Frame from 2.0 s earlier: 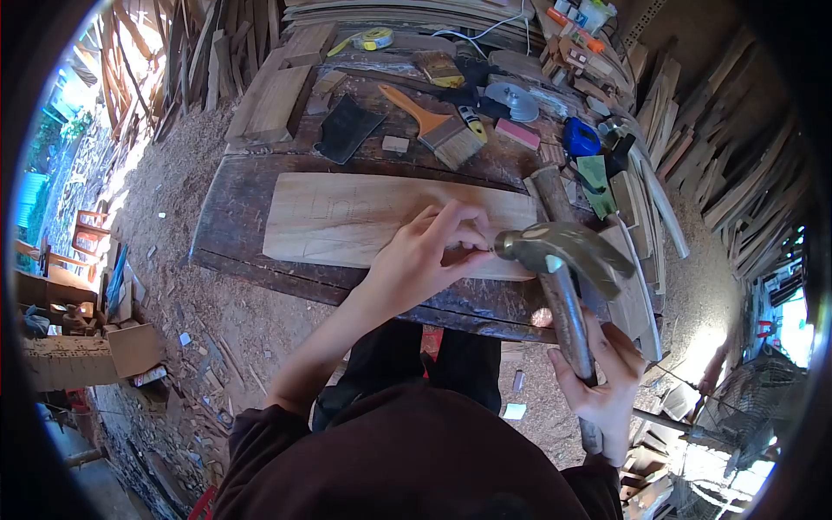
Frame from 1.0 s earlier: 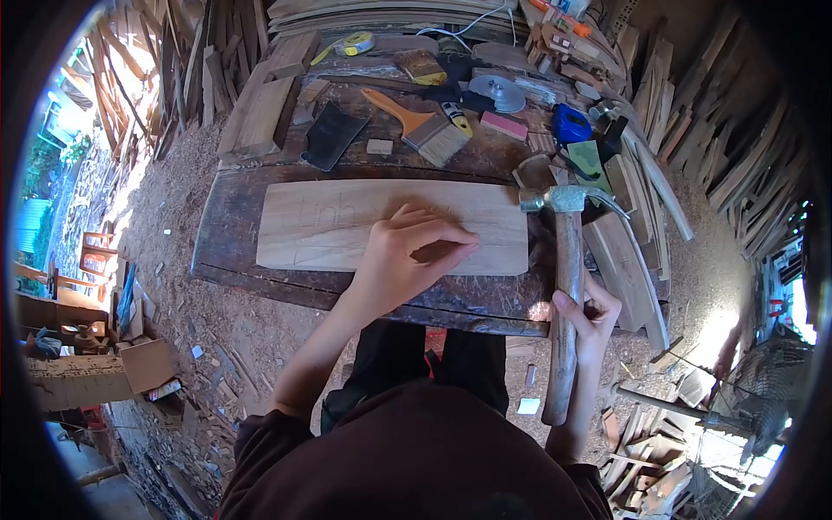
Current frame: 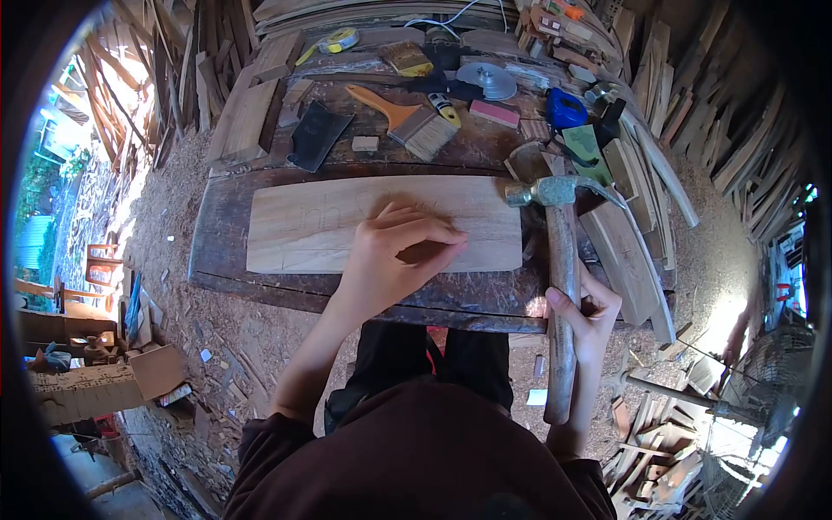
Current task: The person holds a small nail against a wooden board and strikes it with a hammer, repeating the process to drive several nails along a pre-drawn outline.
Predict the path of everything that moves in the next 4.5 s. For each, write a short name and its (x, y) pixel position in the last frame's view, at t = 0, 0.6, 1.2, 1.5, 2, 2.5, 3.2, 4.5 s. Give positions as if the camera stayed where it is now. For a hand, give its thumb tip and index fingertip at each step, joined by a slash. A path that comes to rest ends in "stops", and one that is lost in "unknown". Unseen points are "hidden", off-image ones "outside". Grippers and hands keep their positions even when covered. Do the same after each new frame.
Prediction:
claw hammer with wooden handle: (563, 263) (579, 283) (530, 297) (536, 292) (558, 286) (562, 269) (562, 268) (541, 300)
left hand: (453, 249)/(455, 240) (458, 249)/(447, 228) (457, 255)/(438, 221) (459, 255)/(439, 219) (458, 245)/(446, 225) (455, 246)/(460, 236) (455, 247)/(459, 238) (458, 253)/(448, 215)
right hand: (547, 296)/(566, 251) (561, 343)/(592, 284) (544, 353)/(561, 296) (549, 347)/(567, 294) (558, 342)/(572, 281) (546, 306)/(560, 262) (548, 304)/(562, 261) (537, 360)/(556, 302)

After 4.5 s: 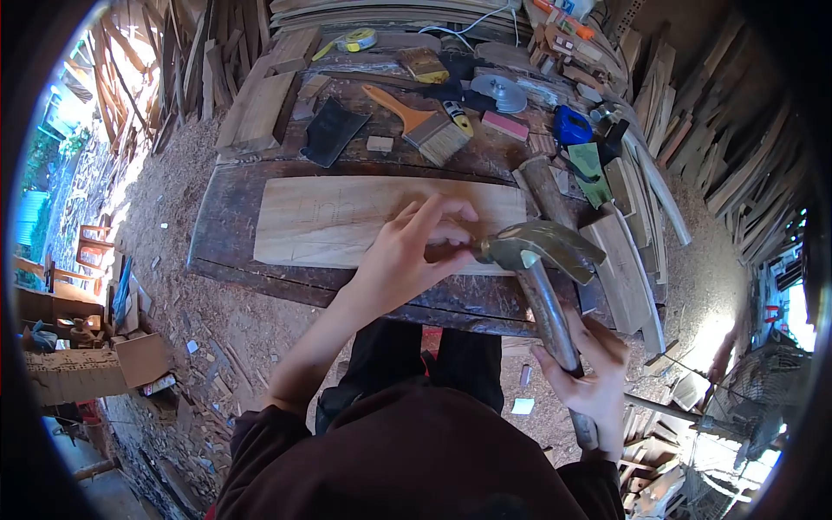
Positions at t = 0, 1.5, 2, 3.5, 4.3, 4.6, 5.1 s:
claw hammer with wooden handle: (545, 304) (562, 278) (562, 279) (571, 293) (548, 296) (577, 286) (566, 280)
small metal nail: (468, 247) (482, 236) (483, 235) (489, 239) (481, 242) (480, 230) (487, 239)
left hand: (470, 255)/(463, 218) (469, 245)/(469, 233) (476, 239)/(474, 229) (479, 247)/(475, 228) (476, 248)/(472, 232) (477, 240)/(473, 227) (474, 244)/(478, 236)
right hand: (538, 361)/(559, 306) (547, 313)/(565, 272) (544, 314)/(562, 273) (551, 346)/(581, 294) (546, 347)/(575, 294) (558, 340)/(586, 286) (549, 314)/(569, 275)

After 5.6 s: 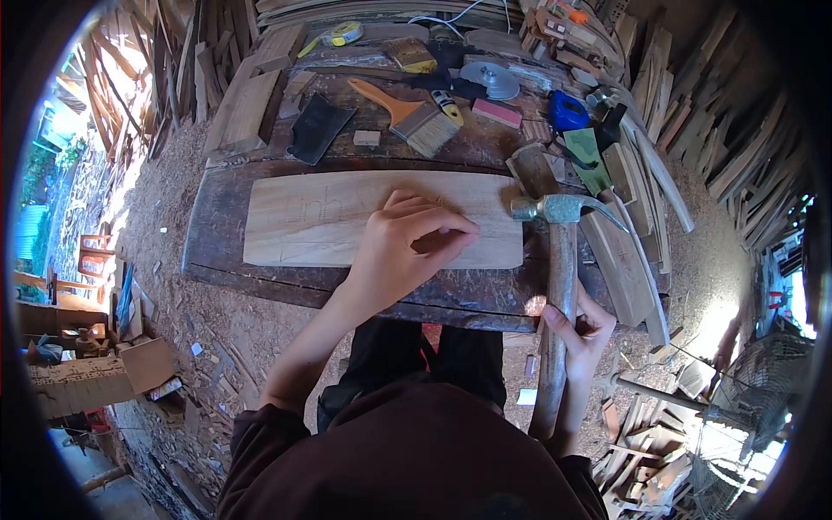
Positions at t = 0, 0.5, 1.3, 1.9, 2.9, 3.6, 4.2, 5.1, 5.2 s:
claw hammer with wooden handle: (563, 274) (562, 274) (563, 286) (552, 288) (562, 258) (560, 259) (559, 259) (571, 290) (561, 287)
left hand: (463, 238)/(468, 231) (464, 239)/(467, 233) (466, 241)/(455, 215) (466, 239)/(456, 214) (461, 239)/(460, 236) (462, 240)/(459, 238) (461, 241)/(458, 238) (469, 247)/(450, 227) (469, 246)/(449, 227)
right hand: (546, 309)/(567, 266) (544, 310)/(564, 266) (552, 342)/(582, 286) (546, 345)/(566, 287) (543, 289)/(560, 250) (541, 289)/(559, 248) (543, 290)/(560, 248) (561, 348)/(592, 289) (556, 342)/(581, 283)

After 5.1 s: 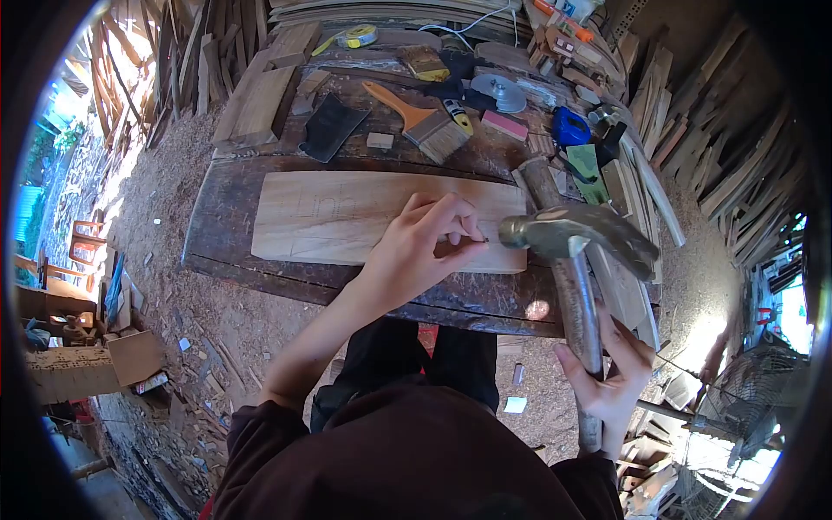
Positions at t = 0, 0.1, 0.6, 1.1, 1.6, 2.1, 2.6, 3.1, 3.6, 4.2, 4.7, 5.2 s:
claw hammer with wooden handle: (575, 292) (564, 290) (558, 289) (570, 271) (563, 269) (561, 269) (584, 289) (551, 292) (570, 283) (562, 268) (566, 269) (553, 293)
right hand: (564, 348)/(594, 292) (558, 342)/(584, 286) (554, 341)/(575, 285) (553, 313)/(574, 268) (550, 300)/(563, 261) (547, 303)/(561, 263) (557, 343)/(595, 292) (553, 345)/(576, 288) (552, 334)/(576, 280) (547, 298)/(564, 259) (549, 304)/(565, 263) (549, 346)/(567, 287)

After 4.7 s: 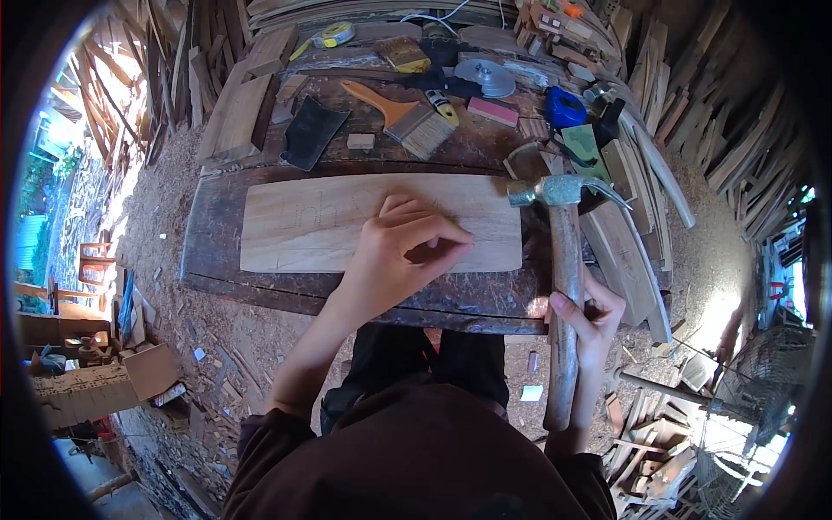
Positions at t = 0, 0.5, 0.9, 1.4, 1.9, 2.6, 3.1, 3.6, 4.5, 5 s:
claw hammer with wooden handle: (566, 264) (550, 294) (555, 289) (543, 290) (575, 256) (561, 255) (561, 256) (561, 256) (546, 297) (572, 292)
left hand: (460, 251)/(455, 242) (465, 251)/(443, 226) (463, 251)/(439, 231) (460, 252)/(443, 228) (456, 246)/(449, 239) (456, 249)/(455, 243) (455, 248)/(454, 245) (455, 250)/(454, 247) (460, 257)/(454, 239) (460, 256)/(447, 230)
right hand: (548, 302)/(565, 256) (548, 349)/(564, 287) (548, 352)/(571, 292) (546, 348)/(567, 290) (556, 292)/(570, 251) (545, 290)/(564, 248) (545, 291)/(564, 247) (545, 290)/(563, 247) (546, 356)/(565, 295) (559, 355)/(585, 296)

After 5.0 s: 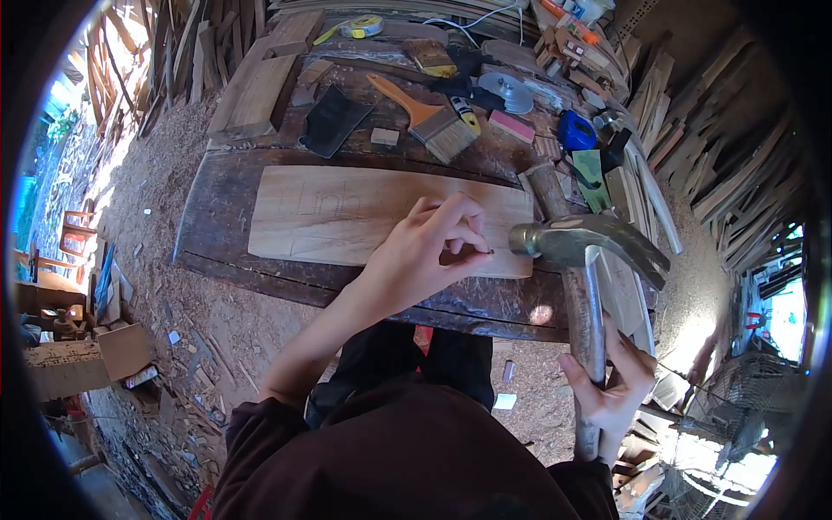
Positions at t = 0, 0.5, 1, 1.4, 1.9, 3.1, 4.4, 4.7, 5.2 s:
claw hammer with wooden handle: (584, 302) (591, 286) (562, 271) (562, 272) (561, 271) (562, 271) (570, 307) (566, 306) (585, 287)
small metal nail: (490, 251) (482, 231) (488, 250) (489, 248) (490, 248) (489, 248) (489, 253) (489, 253) (483, 239)
left hand: (482, 260)/(475, 235) (478, 243)/(477, 225) (475, 253)/(478, 249) (476, 255)/(479, 248) (475, 255)/(479, 249) (477, 254)/(478, 251) (478, 261)/(466, 232) (480, 262)/(463, 236) (479, 249)/(480, 229)
right hand: (567, 358)/(597, 305) (569, 338)/(598, 290) (546, 302)/(563, 265) (545, 303)/(564, 264) (543, 303)/(564, 263) (543, 304)/(564, 264) (556, 367)/(587, 312) (559, 363)/(584, 306) (564, 336)/(588, 284)

